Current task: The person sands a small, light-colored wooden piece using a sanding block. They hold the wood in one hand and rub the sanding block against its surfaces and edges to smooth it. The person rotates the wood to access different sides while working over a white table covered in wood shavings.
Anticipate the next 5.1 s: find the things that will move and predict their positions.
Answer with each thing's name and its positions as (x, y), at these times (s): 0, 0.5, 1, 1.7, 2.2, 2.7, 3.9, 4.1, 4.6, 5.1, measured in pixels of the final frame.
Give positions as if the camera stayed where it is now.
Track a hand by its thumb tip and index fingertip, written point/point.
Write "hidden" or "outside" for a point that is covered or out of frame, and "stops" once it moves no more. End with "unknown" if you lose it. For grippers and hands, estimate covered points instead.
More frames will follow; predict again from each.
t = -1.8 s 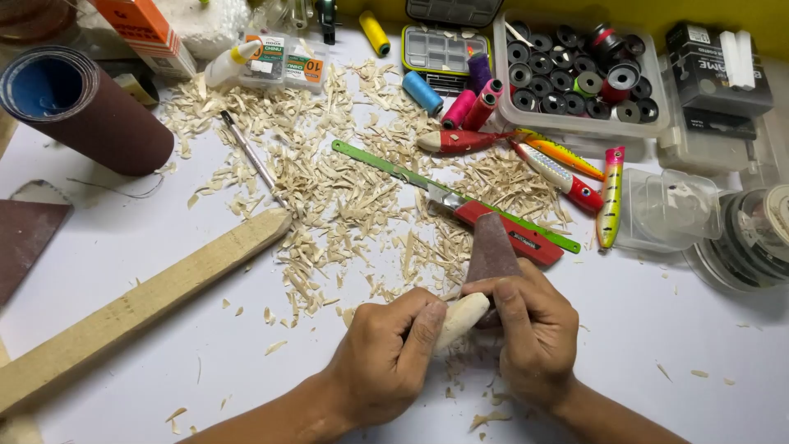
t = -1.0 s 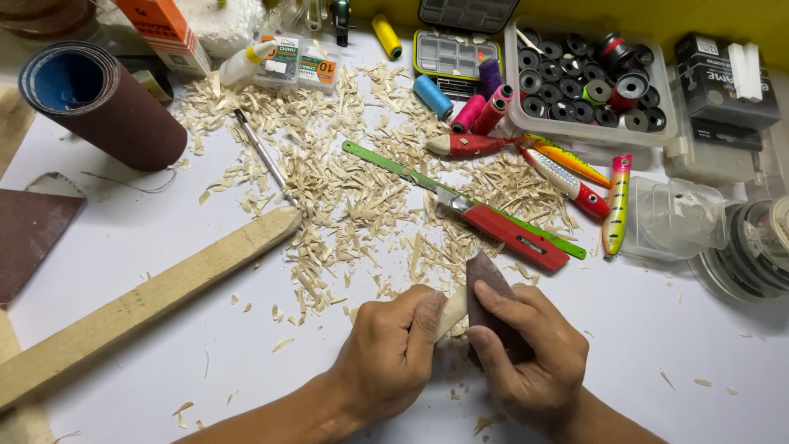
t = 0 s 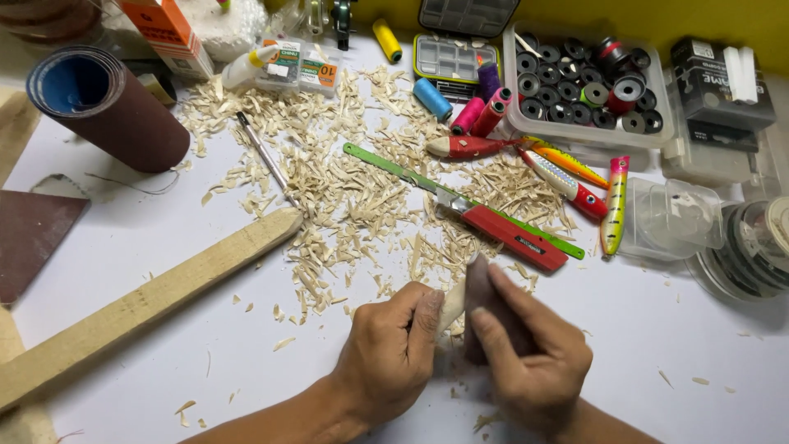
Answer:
maroon sandpaper sanding block: (491, 311) (491, 309) (486, 316) (493, 313) (491, 318) (502, 313) (490, 316) (478, 331) (486, 320) (484, 318)
right hand: (479, 314)/(499, 270) (479, 314)/(495, 269) (476, 321)/(493, 276) (485, 312)/(500, 268) (480, 320)/(494, 277) (489, 317)/(506, 273) (481, 320)/(494, 276) (467, 336)/(478, 293) (477, 323)/(489, 284) (477, 321)/(482, 282)

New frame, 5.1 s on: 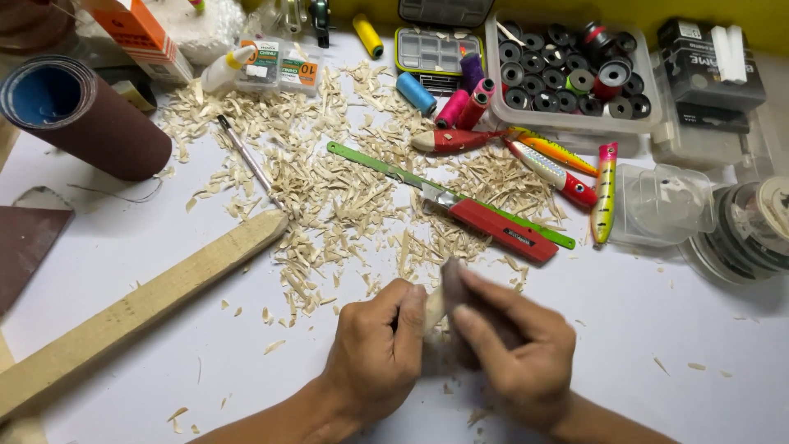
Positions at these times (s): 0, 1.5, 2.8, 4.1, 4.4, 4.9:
small light wooden lure blank: (432, 313) (429, 313) (408, 331) (423, 318) (421, 318) (417, 321)
maroon sandpaper sanding block: (469, 312) (481, 308) (471, 322) (497, 295) (491, 302) (483, 309)
left hand: (418, 292)/(410, 330) (415, 297)/(412, 325) (428, 313)/(421, 322) (432, 310)/(419, 321) (432, 311)/(421, 316) (433, 314)/(420, 314)
right hand: (462, 315)/(468, 276) (469, 309)/(479, 267) (458, 326)/(466, 289) (481, 289)/(486, 256) (477, 301)/(484, 268) (469, 311)/(474, 278)

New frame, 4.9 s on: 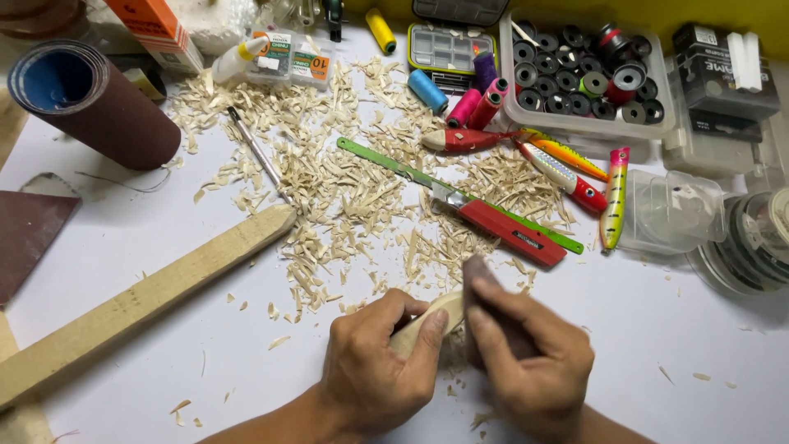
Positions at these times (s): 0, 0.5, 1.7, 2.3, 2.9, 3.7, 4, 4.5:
small light wooden lure blank: (424, 324) (421, 326) (419, 328) (424, 318) (428, 319) (412, 322) (422, 311) (424, 307)
maroon sandpaper sanding block: (491, 313) (479, 318) (476, 317) (492, 302) (494, 303) (472, 327) (485, 309) (489, 303)
left hand: (441, 318)/(427, 317) (441, 318)/(430, 317) (438, 316)/(424, 321) (436, 307)/(425, 309) (439, 309)/(428, 311) (434, 305)/(425, 309) (432, 299)/(423, 308) (426, 296)/(420, 310)
right hand: (476, 315)/(482, 282) (465, 323)/(469, 295) (466, 323)/(461, 304) (478, 304)/(477, 284) (481, 302)/(480, 287) (461, 331)/(455, 320) (474, 312)/(470, 299) (478, 302)/(473, 289)

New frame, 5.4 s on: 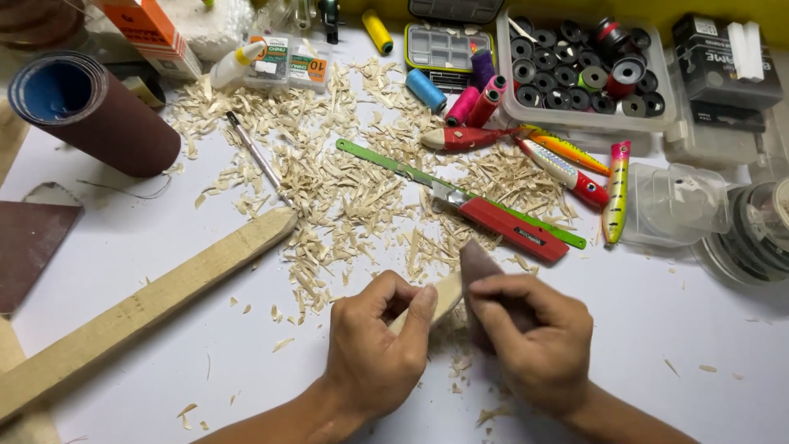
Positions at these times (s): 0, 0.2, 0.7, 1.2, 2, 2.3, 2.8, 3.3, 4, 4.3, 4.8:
small light wooden lure blank: (429, 305) (427, 305) (425, 306) (426, 304) (419, 309) (428, 305) (429, 305) (429, 308) (434, 305) (434, 307) (434, 339)
maroon sandpaper sanding block: (491, 297) (482, 308) (481, 306) (487, 302) (466, 328) (486, 302) (488, 301) (485, 307) (502, 282) (482, 261) (471, 259)
left hand: (428, 293)/(421, 314) (428, 291)/(421, 314) (426, 292)/(419, 313) (426, 291)/(420, 314) (427, 298)/(420, 316) (430, 292)/(421, 315) (430, 292)/(422, 315) (431, 294)/(420, 317) (430, 294)/(420, 315) (418, 284)/(419, 280) (423, 289)/(434, 323)
right hand: (483, 297)/(477, 291) (475, 310)/(473, 303) (474, 306)/(471, 304) (479, 300)/(474, 298) (459, 333)/(451, 333) (480, 303)/(474, 299) (479, 299)/(474, 297) (475, 311)/(469, 309) (494, 283)/(490, 277) (478, 282)/(472, 265) (443, 357)/(447, 321)

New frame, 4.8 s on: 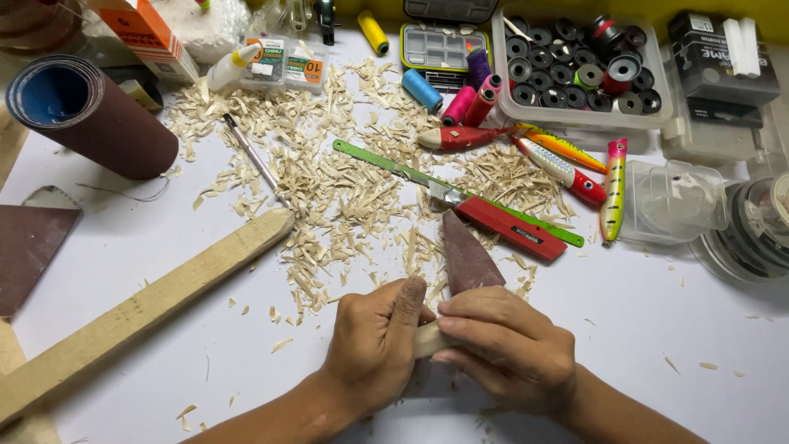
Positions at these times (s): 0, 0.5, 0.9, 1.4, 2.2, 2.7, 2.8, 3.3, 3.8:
small light wooden lure blank: (430, 338) (439, 305) (434, 313) (438, 307) (439, 300) (427, 289) (427, 287) stops
maroon sandpaper sanding block: (470, 261) (470, 261) (470, 261) (470, 261) (470, 261) (472, 256) (476, 255) (520, 254) (504, 262)
left hand: (419, 289)/(431, 323) (419, 283)/(413, 315) (417, 274)/(397, 325) (420, 278)/(409, 314) (462, 317)/(439, 284) (442, 303)/(425, 276) (442, 301)/(423, 273) (433, 291)/(424, 255) (435, 300)/(434, 261)
right hand: (440, 356)/(443, 320) (505, 276)/(503, 288) (457, 336)/(468, 307) (471, 302)/(468, 291) (506, 277)/(489, 255) (455, 291)/(475, 231) (453, 294)/(482, 223) (523, 263)/(531, 230) (507, 276)/(530, 229)

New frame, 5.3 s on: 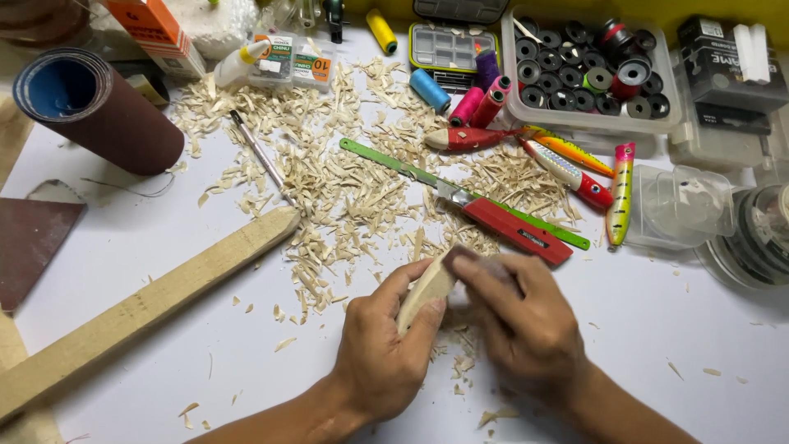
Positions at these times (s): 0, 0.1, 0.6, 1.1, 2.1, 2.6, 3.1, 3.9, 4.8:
maroon sandpaper sanding block: (483, 274) (477, 280) (477, 291) (472, 299) (487, 285) (492, 277) (495, 272) (492, 281) (458, 320)
left hand: (436, 303)/(437, 264) (436, 307)/(435, 265) (436, 308)/(435, 266) (433, 308)/(435, 271) (437, 303)/(439, 268) (436, 302)/(437, 267) (434, 303)/(438, 270) (411, 294)/(431, 264) (407, 293)/(427, 267)
right hand: (471, 293)/(461, 259) (465, 303)/(456, 268) (467, 314)/(456, 279) (469, 319)/(450, 288) (486, 303)/(465, 272) (488, 296)/(468, 262) (498, 288)/(471, 259) (487, 301)/(467, 268) (448, 344)/(417, 311)

